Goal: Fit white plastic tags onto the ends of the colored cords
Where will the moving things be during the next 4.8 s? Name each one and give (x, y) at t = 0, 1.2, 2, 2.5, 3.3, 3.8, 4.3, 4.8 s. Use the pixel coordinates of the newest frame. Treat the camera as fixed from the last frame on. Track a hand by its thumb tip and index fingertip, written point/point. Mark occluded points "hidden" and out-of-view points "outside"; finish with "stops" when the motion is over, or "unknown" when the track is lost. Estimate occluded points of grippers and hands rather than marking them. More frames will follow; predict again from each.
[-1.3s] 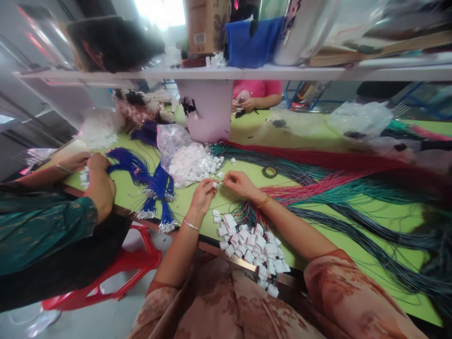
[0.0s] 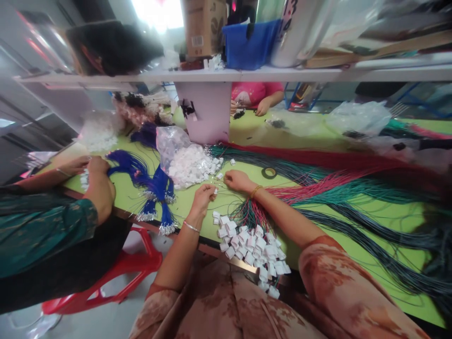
left hand: (217, 189)/(215, 189) (220, 187)/(218, 186) (263, 238)/(268, 237) (221, 177)/(224, 177) (216, 177)/(214, 178) (219, 181)/(215, 184) (214, 185)/(211, 186) (218, 183)/(216, 183)
right hand: (227, 181)/(228, 182) (224, 188)/(225, 190) (218, 206)/(219, 208) (240, 181)/(243, 182) (224, 183)/(225, 184) (223, 187)/(224, 189) (227, 186)/(228, 187) (226, 187)/(228, 190)

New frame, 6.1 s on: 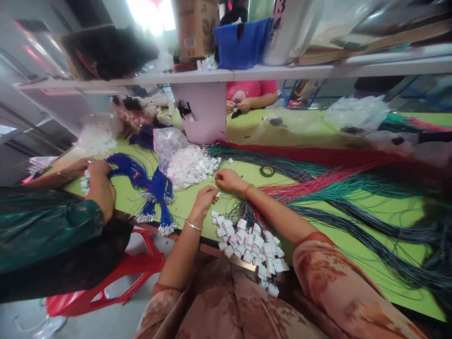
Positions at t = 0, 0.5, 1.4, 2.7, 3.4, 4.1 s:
bundle of colored cords with white tags: (278, 195) (278, 195) (278, 195) (288, 220) (312, 241) (311, 226)
left hand: (220, 191)/(218, 193) (219, 186)/(217, 186) (222, 186)/(220, 189) (273, 219)/(262, 198) (268, 222)/(269, 218) (260, 198)/(261, 190)
right hand: (219, 181)/(219, 182) (225, 182)/(226, 185) (225, 190)/(224, 192) (272, 212)/(269, 189) (276, 210)/(279, 205) (283, 207)/(281, 201)

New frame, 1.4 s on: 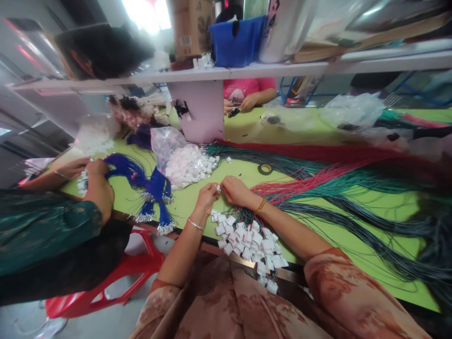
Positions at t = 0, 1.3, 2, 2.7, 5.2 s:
bundle of colored cords with white tags: (273, 195) (270, 206) (275, 208) (276, 199) (257, 188)
black tape roll: (265, 169) (265, 169) (265, 169) (265, 169) (271, 178)
left hand: (220, 184)/(219, 188) (271, 216)/(260, 195) (266, 219)/(267, 215) (258, 195)/(259, 188) (261, 182)/(261, 179)
right hand: (223, 188)/(223, 190) (270, 209)/(267, 187) (274, 207)/(277, 202) (281, 204)/(279, 198) (272, 167)/(276, 176)

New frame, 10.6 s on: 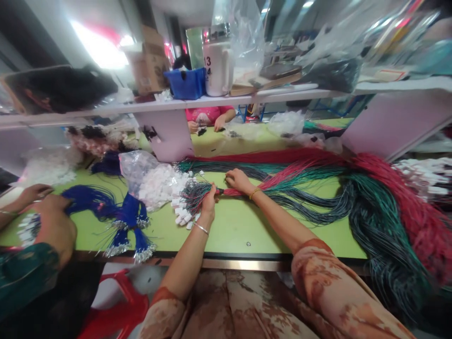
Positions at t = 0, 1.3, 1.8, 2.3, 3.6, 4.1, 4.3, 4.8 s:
bundle of colored cords with white tags: (220, 192) outside outside outside outside stops
left hand: (215, 183)/(216, 185) (269, 235)/(271, 223) (262, 230)/(269, 222) (264, 228)/(271, 221) unknown

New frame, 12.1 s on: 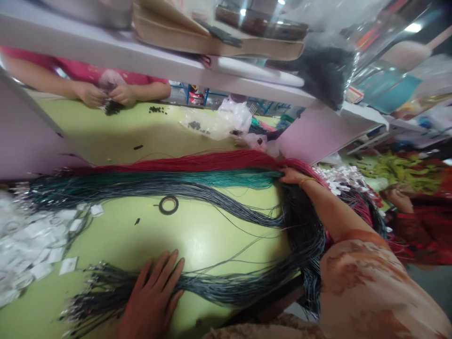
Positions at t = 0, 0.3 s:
right hand: (282, 180)/(276, 176) (271, 178)/(269, 169)

